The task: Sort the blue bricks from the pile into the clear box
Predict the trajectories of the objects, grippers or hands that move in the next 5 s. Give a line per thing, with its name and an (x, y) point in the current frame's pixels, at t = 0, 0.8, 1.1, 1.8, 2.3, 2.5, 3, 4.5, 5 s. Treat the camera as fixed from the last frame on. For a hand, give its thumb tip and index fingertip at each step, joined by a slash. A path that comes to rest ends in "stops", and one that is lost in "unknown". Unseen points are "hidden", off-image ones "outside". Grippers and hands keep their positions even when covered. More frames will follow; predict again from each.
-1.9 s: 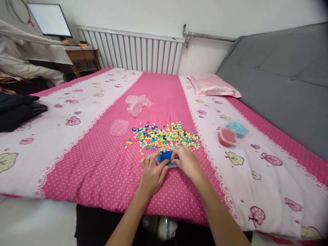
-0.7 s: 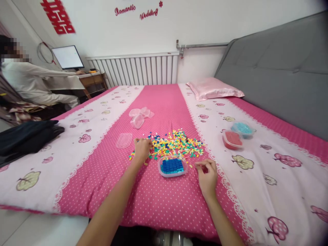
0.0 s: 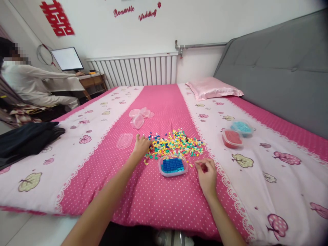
small blue brick: hidden hidden hidden (159, 166) (174, 176) (175, 178) (175, 180) hidden hidden
small blue brick: hidden hidden hidden (157, 167) (162, 173) (165, 175) (171, 181) (177, 177) (177, 178)
left hand: (150, 145)/(151, 147) (149, 146)/(149, 148) (148, 146)/(148, 146) (159, 166)/(159, 164) (173, 179)/(175, 176) (173, 183)/(175, 179) (171, 182)/(173, 178) (176, 176)/(178, 174) (176, 178)/(178, 176)
right hand: (197, 163)/(196, 163) (196, 163)/(195, 163) (196, 163)/(195, 163) (200, 164)/(203, 163) (174, 177)/(174, 176) (175, 180)/(175, 181) (177, 180)/(174, 178) (181, 165)/(179, 168) (182, 164)/(180, 166)

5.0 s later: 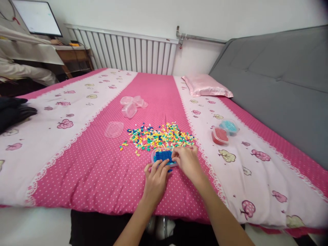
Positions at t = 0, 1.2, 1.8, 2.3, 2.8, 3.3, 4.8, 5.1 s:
left hand: (169, 171)/(171, 169) (166, 171)/(170, 168) (165, 170)/(169, 168) (165, 171)/(169, 168) (165, 171)/(169, 168) (166, 170)/(169, 168) (171, 175)/(174, 169) (171, 178)/(174, 171)
right hand: (175, 157)/(173, 160) (181, 160)/(177, 160) (174, 151)/(174, 156) (176, 151)/(174, 156) (175, 151)/(174, 156) (175, 151)/(174, 155) (176, 176)/(176, 176) (179, 175)/(178, 175)

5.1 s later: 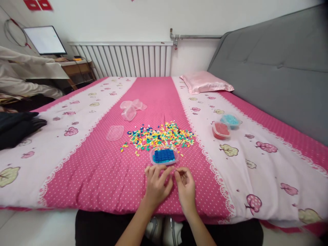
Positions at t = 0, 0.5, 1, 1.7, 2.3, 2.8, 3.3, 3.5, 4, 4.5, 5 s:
left hand: (169, 174)/(172, 168) (156, 155)/(157, 149) (156, 156)/(157, 151) (155, 156)/(156, 150) (155, 156)/(157, 151) (155, 157)/(157, 152) (155, 157)/(157, 152) (154, 157)/(157, 152) (152, 157)/(155, 153) (147, 159)/(152, 155) (152, 157)/(156, 151)
right hand: (176, 171)/(177, 171) (176, 174)/(175, 174) (175, 175)/(174, 175) (175, 175)/(174, 176) (175, 175)/(173, 177) (173, 148)/(169, 148) (161, 150)/(157, 151) (159, 151)/(157, 151) (159, 151)/(158, 151) stops

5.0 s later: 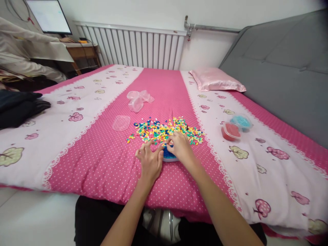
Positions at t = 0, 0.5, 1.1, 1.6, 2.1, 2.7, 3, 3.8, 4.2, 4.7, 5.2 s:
right hand: (168, 144)/(167, 144) (167, 144)/(167, 144) (165, 142)/(164, 146) (165, 142)/(164, 147) (168, 143)/(165, 145) (165, 143)/(165, 146) (165, 143)/(165, 145) (177, 144)/(175, 144) (185, 147)/(181, 146) (189, 150)/(184, 148) (166, 154)/(165, 158)

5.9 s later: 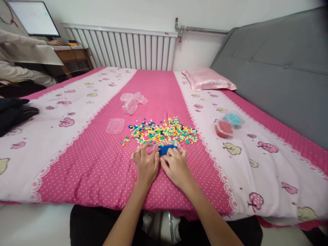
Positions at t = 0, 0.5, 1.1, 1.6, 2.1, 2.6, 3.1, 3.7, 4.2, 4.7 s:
left hand: (156, 152)/(159, 148) (156, 152)/(159, 146) (158, 158)/(161, 157) (156, 159)/(160, 158) (154, 163)/(160, 160) (154, 162)/(159, 160) (147, 163)/(153, 160) (139, 139)/(140, 140) (138, 139)/(139, 137) unknown
right hand: (161, 157)/(162, 163) (162, 158)/(161, 163) (189, 144)/(187, 142) (172, 151)/(167, 149) (166, 158)/(163, 160) (163, 157)/(161, 162) (175, 153)/(167, 154) (193, 156)/(192, 152) stops

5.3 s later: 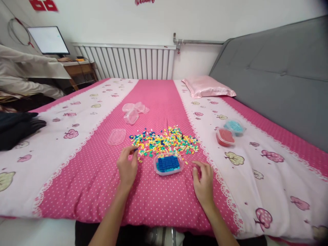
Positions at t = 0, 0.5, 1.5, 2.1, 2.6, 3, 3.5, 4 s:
small blue brick: (137, 148) (165, 176) (182, 176) (181, 176) stops
small blue brick: hidden (162, 171) (166, 166) (166, 164) (165, 163) hidden hidden hidden
left hand: (138, 151)/(139, 149) (165, 177)/(162, 169) (166, 167)/(167, 168) (167, 165)/(168, 168) (167, 164)/(168, 166) (167, 166)/(167, 168) (167, 165)/(166, 167) (167, 167)/(165, 173)
right hand: (195, 168)/(193, 163) (169, 178)/(165, 177) (185, 178)/(183, 176) (184, 179)/(180, 177) stops

